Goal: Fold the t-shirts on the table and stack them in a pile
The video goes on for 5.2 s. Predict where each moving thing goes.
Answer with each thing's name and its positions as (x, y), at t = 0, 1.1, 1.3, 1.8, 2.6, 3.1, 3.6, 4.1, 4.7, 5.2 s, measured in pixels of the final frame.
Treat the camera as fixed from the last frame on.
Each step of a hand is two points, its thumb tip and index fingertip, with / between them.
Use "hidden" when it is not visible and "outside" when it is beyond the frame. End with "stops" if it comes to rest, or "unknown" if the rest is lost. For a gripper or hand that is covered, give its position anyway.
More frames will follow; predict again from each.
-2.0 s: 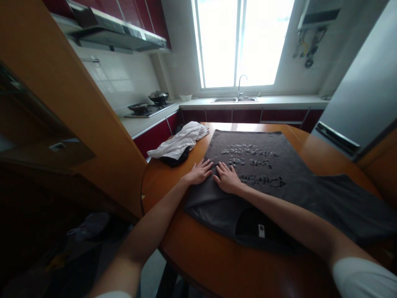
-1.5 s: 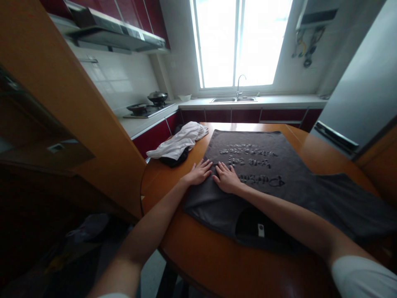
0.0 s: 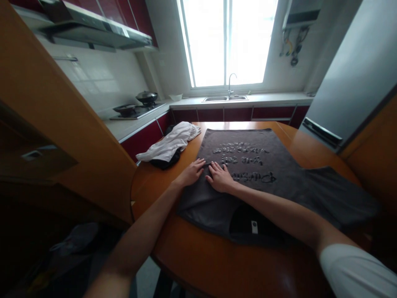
dark gray t-shirt: (248, 176) (247, 177) (247, 177) (247, 176) (247, 176) (247, 176) (247, 176) (243, 172) (244, 172) (241, 170)
left hand: (204, 170)/(208, 162) (196, 165)/(194, 163) (194, 165)/(192, 161) (198, 165)/(199, 164) (202, 168)/(205, 166) (209, 170)/(213, 166) (218, 178)/(218, 166) (215, 176)/(215, 165) (214, 176)/(215, 165) (216, 174)/(218, 162)

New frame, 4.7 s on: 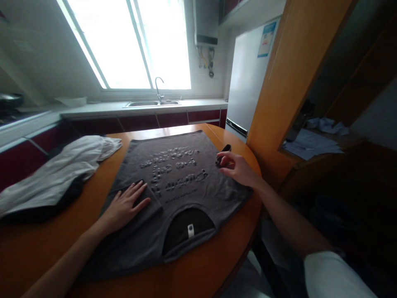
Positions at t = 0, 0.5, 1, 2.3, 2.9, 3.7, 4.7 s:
left hand: (146, 199)/(147, 185) (145, 196)/(147, 180) (204, 196)/(213, 190) (206, 160)/(206, 159) (184, 152)/(185, 152) (133, 188)/(136, 187) (137, 195)/(140, 193)
right hand: (221, 169)/(217, 156) (230, 147)/(228, 147) (215, 151)/(215, 154) (217, 148)/(216, 154) (219, 153)/(216, 154) (214, 176)/(214, 164) (206, 162)/(210, 153)

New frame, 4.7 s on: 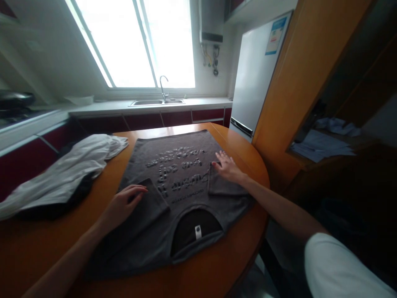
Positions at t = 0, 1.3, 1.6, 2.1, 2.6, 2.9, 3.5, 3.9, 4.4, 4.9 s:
left hand: (145, 194)/(147, 192) (143, 192)/(147, 190) (141, 193)/(146, 191) (152, 199)/(151, 185) (156, 200)/(153, 185) (156, 200)/(153, 185) (156, 199)/(153, 184) (156, 200)/(154, 185) (154, 198)/(153, 184) (154, 198)/(156, 185)
right hand: (213, 162)/(216, 154) (220, 169)/(220, 155) (207, 175)/(210, 163) (207, 167)/(213, 157) unknown

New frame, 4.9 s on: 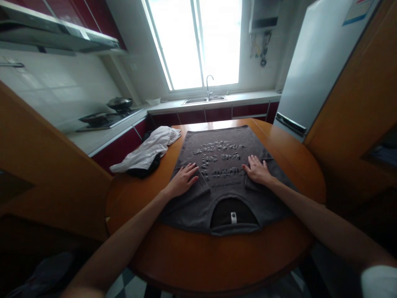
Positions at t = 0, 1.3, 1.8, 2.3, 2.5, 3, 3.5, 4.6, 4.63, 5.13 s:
dark gray t-shirt: (223, 172) (223, 172) (223, 172) (223, 172) (224, 172) (224, 173) (223, 160) (221, 154) stops
left hand: (198, 177)/(199, 168) (201, 185)/(205, 182) (196, 232)/(198, 222) (172, 225)/(189, 218) (157, 220)/(183, 208) (159, 209)/(165, 206) (166, 165)/(164, 163) (180, 150)/(178, 150) (181, 150)/(178, 151) (173, 173)/(169, 175)
right hand: (244, 165)/(249, 158) (243, 165)/(248, 157) (254, 187)/(250, 187) (293, 214)/(285, 211) (298, 211)/(285, 210) (302, 198)/(295, 194) (279, 148)/(278, 149) (258, 140)/(258, 141) (258, 140)/(258, 142) (276, 157)/(278, 161)

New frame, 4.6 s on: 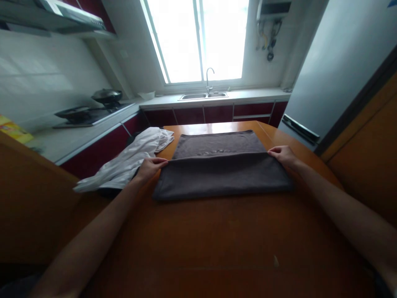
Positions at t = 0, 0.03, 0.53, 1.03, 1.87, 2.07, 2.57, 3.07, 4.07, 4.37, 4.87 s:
dark gray t-shirt: (221, 167) (221, 167) (221, 168) (221, 167) (223, 219) (223, 216) (223, 216) (222, 214) (222, 220) stops
left hand: (170, 163)/(168, 162) (171, 163)/(168, 162) (156, 200)/(154, 198) (157, 202)/(157, 200) outside/(105, 289) (123, 233)/(131, 222) (213, 230)/(219, 205) (188, 198)/(188, 197) (207, 233)/(214, 209) (207, 233)/(214, 209) (204, 227)/(210, 205)
right hand: (268, 152)/(267, 154) (268, 153)/(267, 154) (293, 181)/(294, 184) (291, 190)/(292, 192) (343, 267)/(332, 254) (309, 212)/(303, 207) (235, 231)/(229, 204) (257, 191)/(256, 192) (234, 226)/(231, 200) (242, 223)/(239, 196) (271, 212)/(269, 192)

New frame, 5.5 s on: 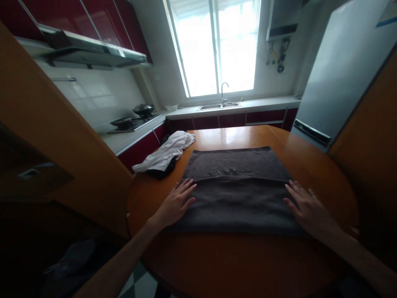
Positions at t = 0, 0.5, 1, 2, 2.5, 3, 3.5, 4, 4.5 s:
left hand: (195, 198)/(198, 185) (189, 219)/(196, 206) (171, 226)/(177, 209) (156, 224)/(167, 218) unknown
right hand: (287, 199)/(285, 185) (302, 215)/(293, 200) (322, 232)/(310, 211) (338, 229)/(328, 222) unknown

